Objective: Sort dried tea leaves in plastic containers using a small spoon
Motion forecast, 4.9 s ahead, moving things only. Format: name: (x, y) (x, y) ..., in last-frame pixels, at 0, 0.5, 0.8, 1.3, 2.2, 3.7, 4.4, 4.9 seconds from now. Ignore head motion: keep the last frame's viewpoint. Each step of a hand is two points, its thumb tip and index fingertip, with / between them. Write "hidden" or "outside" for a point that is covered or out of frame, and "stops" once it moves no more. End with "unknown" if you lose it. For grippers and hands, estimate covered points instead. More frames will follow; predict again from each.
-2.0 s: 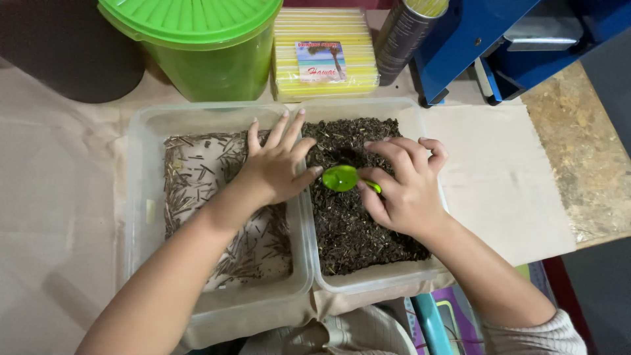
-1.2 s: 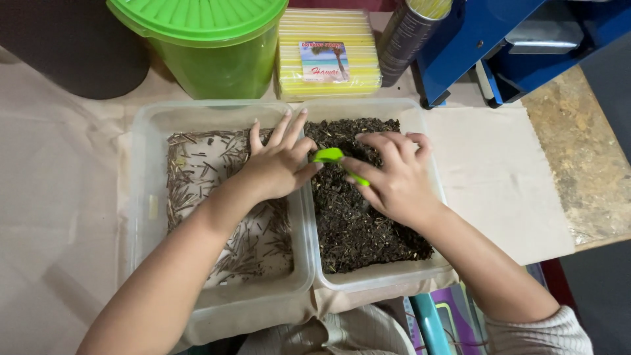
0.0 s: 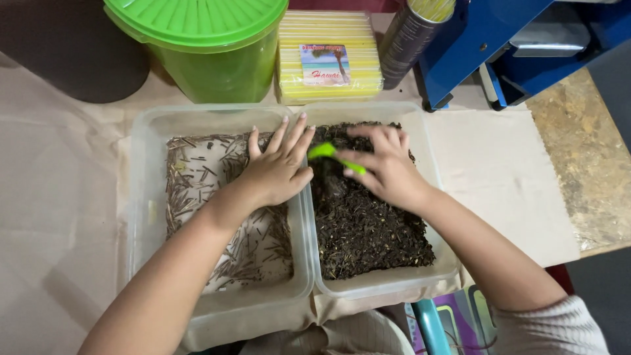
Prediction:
small green plastic spoon: (331, 155) (355, 223) (357, 243) (356, 185) (347, 159) (370, 149) (383, 209) (375, 218)
right hand: (346, 168)/(338, 160) (388, 247)/(373, 244) (396, 264)/(372, 266) (382, 202)/(369, 203) (362, 168)/(356, 163) (377, 163)/(375, 156) (396, 201)/(404, 204) (391, 211)/(398, 219)

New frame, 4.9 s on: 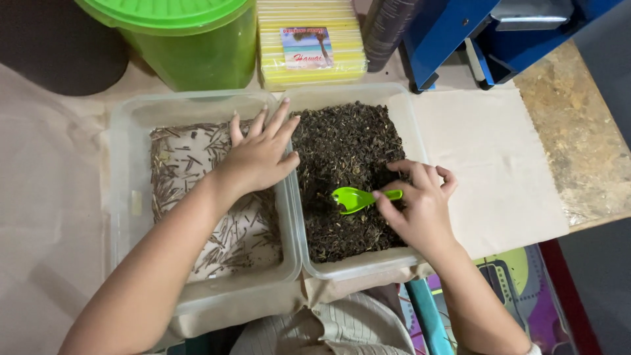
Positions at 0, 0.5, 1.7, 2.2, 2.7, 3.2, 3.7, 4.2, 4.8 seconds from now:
small green plastic spoon: (361, 199) (364, 191) (356, 119) (381, 107) (382, 107) (387, 136) (356, 96) (336, 107) (334, 112)
left hand: (294, 158)/(296, 123) (322, 191)/(324, 189) (314, 141)/(312, 138) (248, 156)/(249, 157) (291, 173)/(287, 140) (295, 167)/(291, 143) (307, 126)/(311, 117) (313, 114)/(315, 109) (317, 119)/(315, 114)
right hand: (377, 192)/(384, 199) (383, 184)/(384, 185) (372, 117)/(374, 113) (387, 115)/(395, 106) (390, 116)/(393, 114) (388, 131)/(392, 132) (360, 89)/(360, 89) (337, 100)/(340, 101) (338, 101)/(338, 107)

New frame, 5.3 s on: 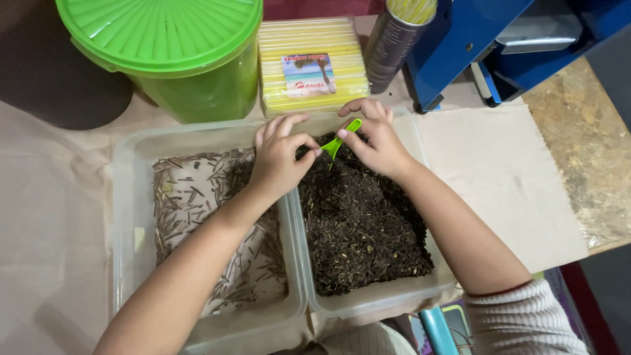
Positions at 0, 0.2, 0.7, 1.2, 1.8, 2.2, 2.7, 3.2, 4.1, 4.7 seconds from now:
small green plastic spoon: (336, 143) (337, 141) (336, 125) (350, 129) (351, 136) (342, 144) (313, 139) (322, 139) (331, 151) (334, 151)
left hand: (317, 153)/(315, 149) (316, 150)/(315, 150) (309, 132)/(304, 132) (245, 176)/(236, 166) (317, 202)/(298, 167) (315, 202)/(298, 167) (313, 202)/(296, 171) (311, 199)/(297, 169) (302, 180)/(308, 169) (307, 174)/(310, 173)
right hand: (341, 133)/(341, 137) (340, 133)/(342, 136) (342, 129)/(341, 121) (350, 133)/(354, 127) (357, 127)/(360, 126) (345, 148)/(356, 141) (319, 154)/(322, 139) (333, 139)/(334, 132) (345, 125)/(341, 135) (347, 125)/(341, 136)

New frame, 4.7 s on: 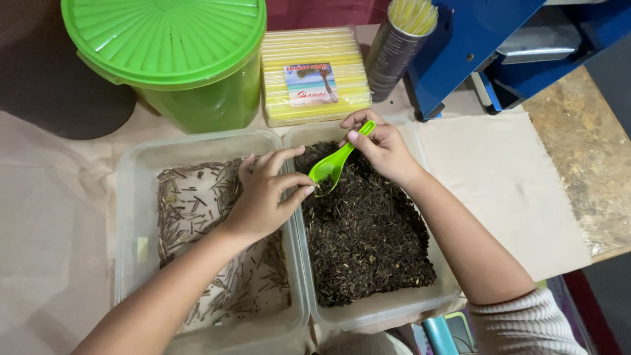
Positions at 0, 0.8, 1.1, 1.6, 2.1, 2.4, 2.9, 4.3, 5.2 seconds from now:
small green plastic spoon: (336, 161) (347, 140) (348, 136) (328, 146) (326, 147) (326, 148) (321, 149) (343, 136) (393, 157)
left hand: (309, 184)/(312, 182) (276, 168)/(271, 169) (249, 178)/(247, 173) (284, 177)/(276, 193) (285, 186)/(273, 190) (282, 176)/(273, 158) (306, 186)/(302, 165) (304, 189)/(311, 179) (304, 189)/(308, 181)
right hand: (350, 135)/(343, 146) (367, 118)/(359, 124) (368, 116)/(361, 120) (345, 136)/(340, 133) (343, 136)/(340, 135) (342, 137)/(339, 134) (333, 152)/(332, 144) (348, 142)/(351, 127) (393, 164)/(405, 156)

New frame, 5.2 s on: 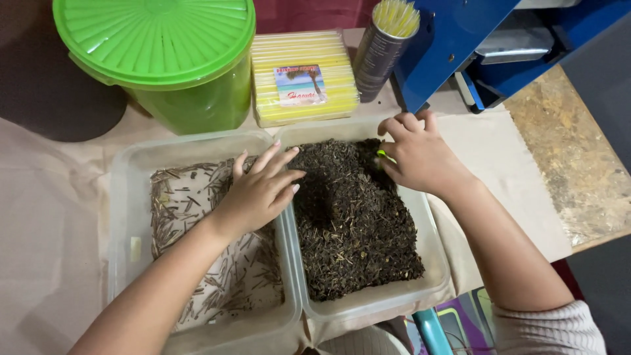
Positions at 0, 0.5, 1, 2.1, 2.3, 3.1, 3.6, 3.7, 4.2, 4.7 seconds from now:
small green plastic spoon: (382, 153) (383, 172) (375, 150) (371, 166) (381, 151) (366, 165) (363, 176) (361, 176) (360, 180) (354, 166)
left hand: (296, 185)/(300, 177) (296, 186)/(300, 178) (297, 186)/(302, 176) (296, 185)/(301, 177) (296, 185)/(301, 177) (298, 186)/(301, 178) (296, 185)/(301, 177) (295, 185)/(300, 177) (296, 185)/(300, 177) (304, 192)/(315, 175)
right hand: (382, 160)/(393, 152) (376, 168)/(384, 174) (378, 167)/(380, 150) (367, 158)/(374, 171) (384, 138)/(383, 147) (369, 166)/(376, 157) (375, 167)/(374, 165) (373, 169)/(373, 162) (375, 159)/(374, 161) (385, 133)/(367, 144)

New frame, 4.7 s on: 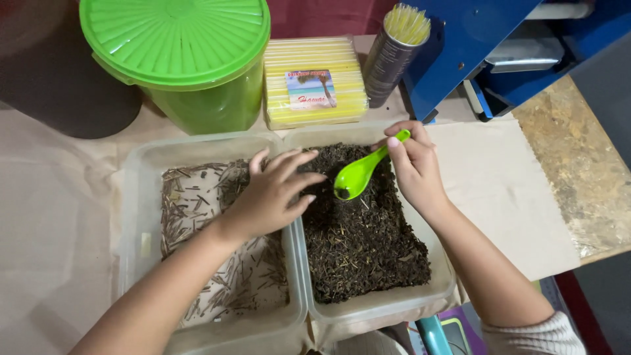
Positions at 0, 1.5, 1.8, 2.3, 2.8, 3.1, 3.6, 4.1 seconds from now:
small green plastic spoon: (362, 171) (343, 186) (342, 185) (338, 177) (333, 164) (328, 187) (325, 184) (355, 169)
left hand: (312, 195)/(322, 179) (322, 218)/(325, 211) (322, 219)/(322, 213) (317, 204)/(316, 203) (254, 178)/(257, 163) (302, 189)/(295, 168) (302, 190)/(297, 169) (305, 195)/(301, 164)
right hand: (393, 139)/(375, 150) (360, 148)/(345, 161) (360, 148)/(345, 162) (352, 154)/(348, 160) (342, 171)/(348, 168) (336, 176)/(341, 171) (336, 179)/(338, 174) (367, 153)/(373, 154)

